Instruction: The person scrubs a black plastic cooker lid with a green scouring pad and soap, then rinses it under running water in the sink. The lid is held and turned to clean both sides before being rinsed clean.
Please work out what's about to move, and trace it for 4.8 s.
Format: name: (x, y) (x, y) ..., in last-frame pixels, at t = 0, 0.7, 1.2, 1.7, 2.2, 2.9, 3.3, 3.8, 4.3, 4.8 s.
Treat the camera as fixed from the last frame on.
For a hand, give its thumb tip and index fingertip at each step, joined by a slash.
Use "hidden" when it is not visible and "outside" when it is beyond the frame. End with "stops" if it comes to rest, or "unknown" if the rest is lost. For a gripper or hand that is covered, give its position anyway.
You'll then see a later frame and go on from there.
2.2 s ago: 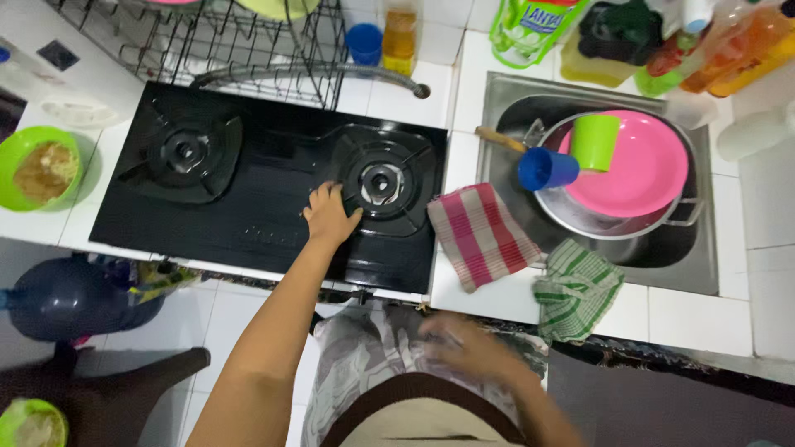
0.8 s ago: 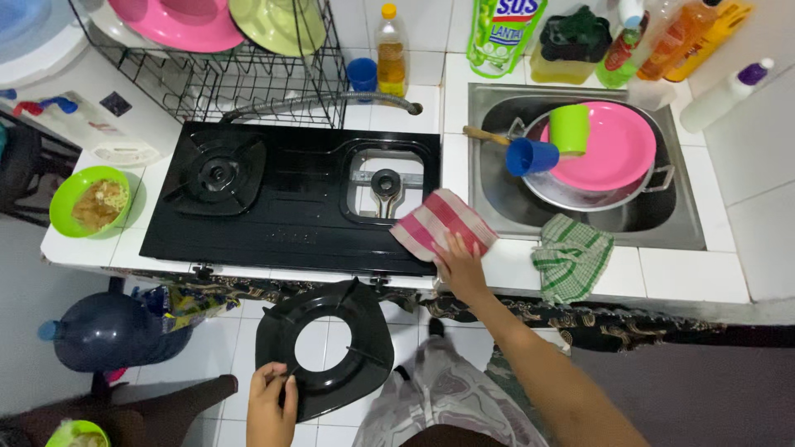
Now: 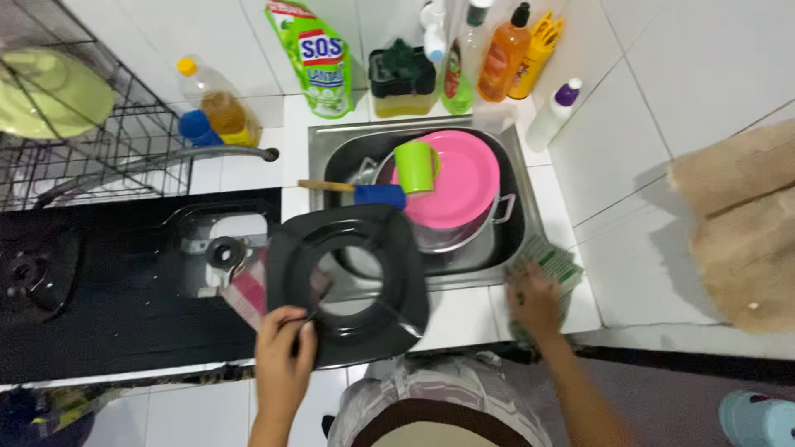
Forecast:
black stove burner grate: (348, 283) (471, 227) (429, 219) (424, 212) (476, 177) (474, 178) (475, 181) (487, 177) (499, 178) (453, 205)
green checked cloth: (547, 279) (574, 241) stops
white faucet handle with blue tip: (435, 41) (435, 41) (435, 41) (462, 65) (460, 58) (463, 56) (467, 58) (459, 52) (460, 56) (467, 63)
left hand: (308, 329)/(304, 322) (436, 269)/(424, 244) (383, 228)/(413, 230) (385, 223)/(407, 222) (433, 173)/(456, 177) (431, 172)/(455, 177) (429, 177)/(454, 182) (453, 176)/(472, 177) (472, 161)/(485, 167) (414, 204)/(433, 206)
right hand: (507, 288)/(514, 265) (536, 210)/(507, 217) (481, 125)/(481, 113) (470, 66)/(466, 52) (449, 64)/(457, 51) (454, 62)/(459, 53) (469, 57)/(469, 47) (452, 58)/(457, 51) (450, 62)/(456, 58) (448, 92)/(460, 74)

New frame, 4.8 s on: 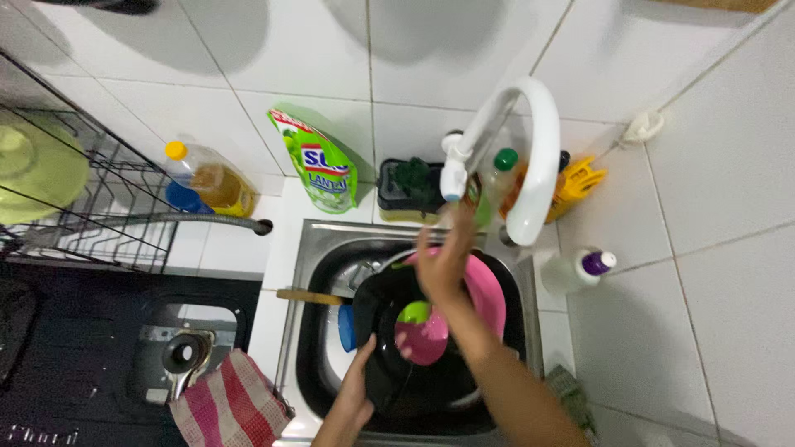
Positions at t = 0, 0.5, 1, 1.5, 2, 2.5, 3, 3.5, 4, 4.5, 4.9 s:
black stove burner grate: (419, 338) (389, 360) (429, 385) (450, 437) (396, 437) (378, 405) (373, 367) (394, 398) (397, 383) (385, 383) (403, 394)
green scouring pad: (415, 176) (388, 195) (409, 313) (421, 355) (399, 332) (425, 307) (449, 316) (469, 328) (474, 332) (446, 358) (527, 378)
left hand: (370, 335)/(397, 330) (338, 368)/(369, 361) (392, 384)/(415, 389) (400, 427)/(431, 427) (371, 444)/(390, 424) (346, 432)/(368, 412) (332, 408)/(357, 368) outside/(368, 421) (348, 436)/(361, 415) outside/(365, 387) outside/(375, 395)
right hand: (425, 222)/(442, 203) (388, 196)/(388, 181) (410, 318)/(412, 301) (427, 362)/(433, 336) (405, 322)/(409, 311) (432, 273)/(432, 264) (444, 328)/(456, 302) (486, 314)/(470, 305) (459, 334)/(473, 316) (448, 360)/(463, 343) (509, 374)/(525, 364)

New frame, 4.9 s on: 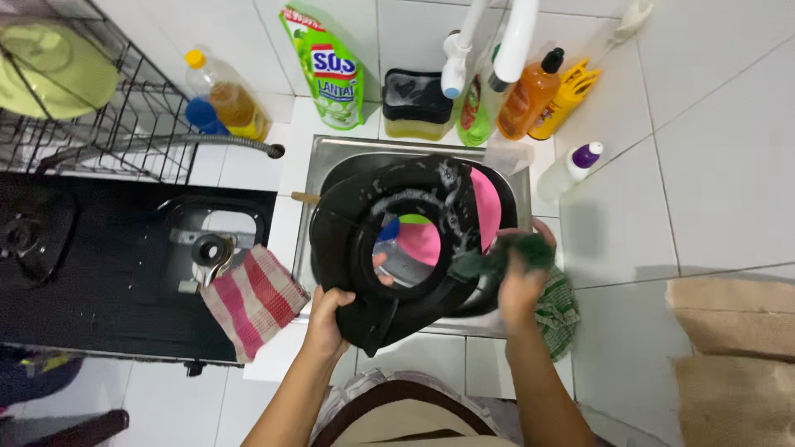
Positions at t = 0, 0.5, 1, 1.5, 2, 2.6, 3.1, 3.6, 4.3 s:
black stove burner grate: (397, 251) (405, 268) (369, 297) (378, 292) (374, 270) (411, 270) (437, 274) (434, 247) (416, 257)
green scouring pad: (512, 255) (468, 271) (423, 307) (423, 306) (417, 347) (483, 275) (538, 214) (454, 321) (467, 292)
left hand: (348, 296)/(373, 256) (369, 293)/(390, 267) (329, 303)/(349, 294) (325, 326)/(356, 307) (323, 306)/(351, 293) (345, 355)/(418, 333) (377, 307)/(414, 294) (384, 303)/(415, 273) (378, 312)/(411, 275)
right hand: (495, 253)/(510, 243) (443, 270)/(462, 265) (437, 303)/(428, 294) (421, 317)/(412, 297) (418, 350)/(410, 322) (487, 257)/(446, 256) (525, 214)/(531, 202) (447, 334)/(441, 289) (453, 304)/(452, 275)

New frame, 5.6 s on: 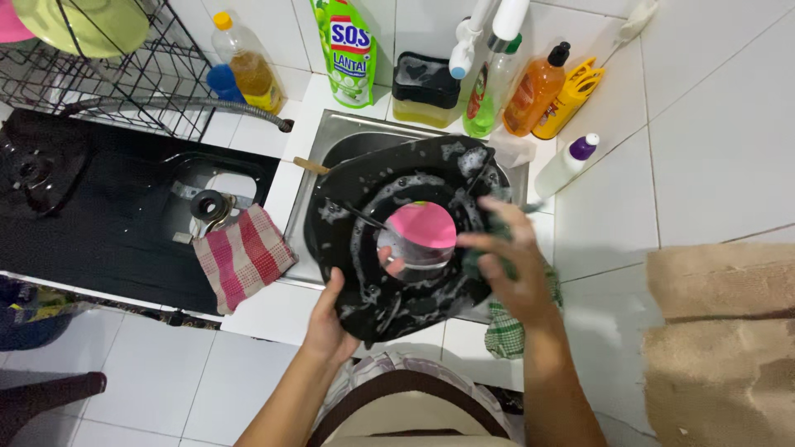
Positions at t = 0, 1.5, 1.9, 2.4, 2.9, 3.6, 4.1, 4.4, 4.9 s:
black stove burner grate: (406, 238) (409, 242) (386, 250) (355, 246) (362, 246) (360, 240) (315, 188) stops
green scouring pad: (494, 251) (497, 260) (500, 239) (401, 192) (359, 221) (299, 261) (362, 242) (355, 244) (309, 290)
left hand: (334, 268)/(381, 249) (371, 235)/(362, 199) (313, 216)/(353, 240) (311, 233)/(345, 249) (313, 240)/(345, 247) (298, 234)/(331, 234) (230, 193)/(292, 187) stops
right hand: (488, 256)/(476, 234) (475, 241)/(473, 240) (492, 221)/(487, 231) (373, 187)/(386, 155) (336, 207)/(354, 166) (287, 249)/(289, 217) (336, 263)/(342, 240) (329, 264)/(334, 256) (308, 274)/(313, 279)

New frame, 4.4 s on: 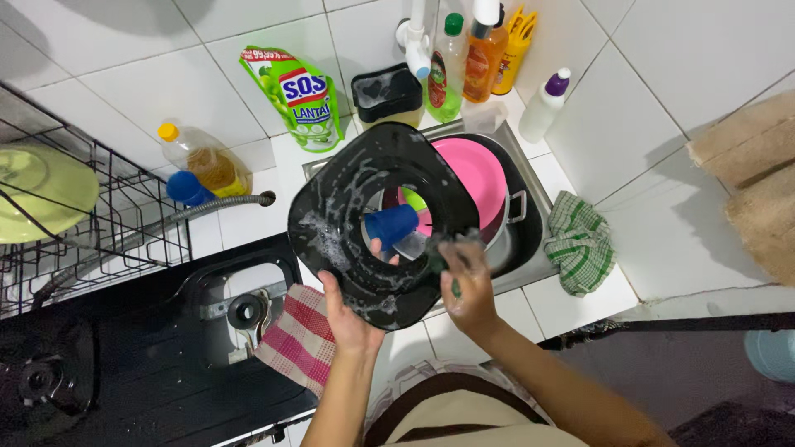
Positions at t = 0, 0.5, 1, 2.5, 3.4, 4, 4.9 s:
black stove burner grate: (384, 226) (386, 229) (383, 229) (447, 272) (461, 268) (493, 231) (534, 262)
green scouring pad: (448, 257) (427, 321) (468, 253) (537, 179) (527, 218) (538, 214) (563, 183)
left hand: (318, 274)/(356, 238) (320, 272)/(358, 239) (319, 282)/(356, 248) (392, 312)/(427, 303) (420, 295)/(435, 274) (458, 250)/(489, 249) (544, 286)/(543, 281)
right hand: (434, 288)/(436, 277) (416, 307)/(425, 310) (464, 247)/(468, 225) (528, 146)/(517, 171) (513, 200)/(505, 215) (526, 197)/(531, 164) (544, 169)/(529, 143)

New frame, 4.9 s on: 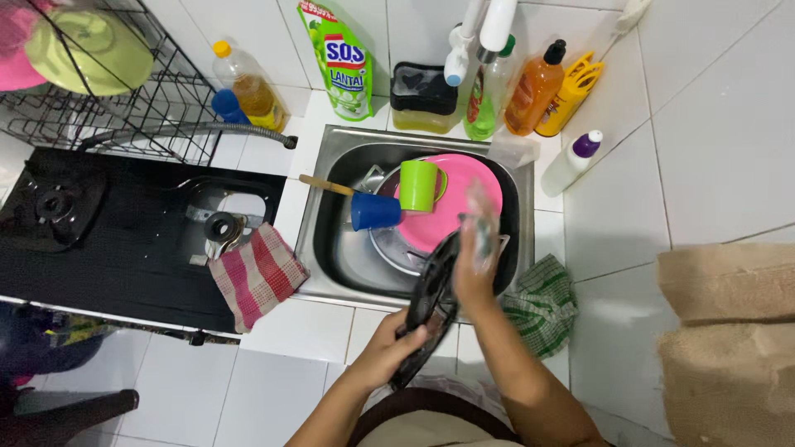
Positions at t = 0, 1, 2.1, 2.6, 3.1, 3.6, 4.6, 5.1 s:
black stove burner grate: (431, 304) (442, 265) (389, 252) (421, 235) (392, 261) (387, 238) (385, 236) (348, 230)
green scouring pad: (482, 245) (391, 273) (465, 257) (481, 251) (499, 245) (391, 285) (414, 296) (402, 304)
left hand: (420, 329)/(435, 326) (406, 303)/(420, 282) (422, 329)/(430, 281) (365, 276)/(376, 250) (330, 263)/(361, 257) (314, 241)/(362, 262) (335, 289)/(374, 277) (324, 280)/(345, 270)
right hand: (468, 223)/(470, 193) (383, 316)/(383, 275) (453, 243)/(439, 238) (499, 224)/(486, 219) (483, 233)/(482, 228) (391, 321)/(398, 279) (409, 310)/(412, 271) (397, 327)/(392, 297)

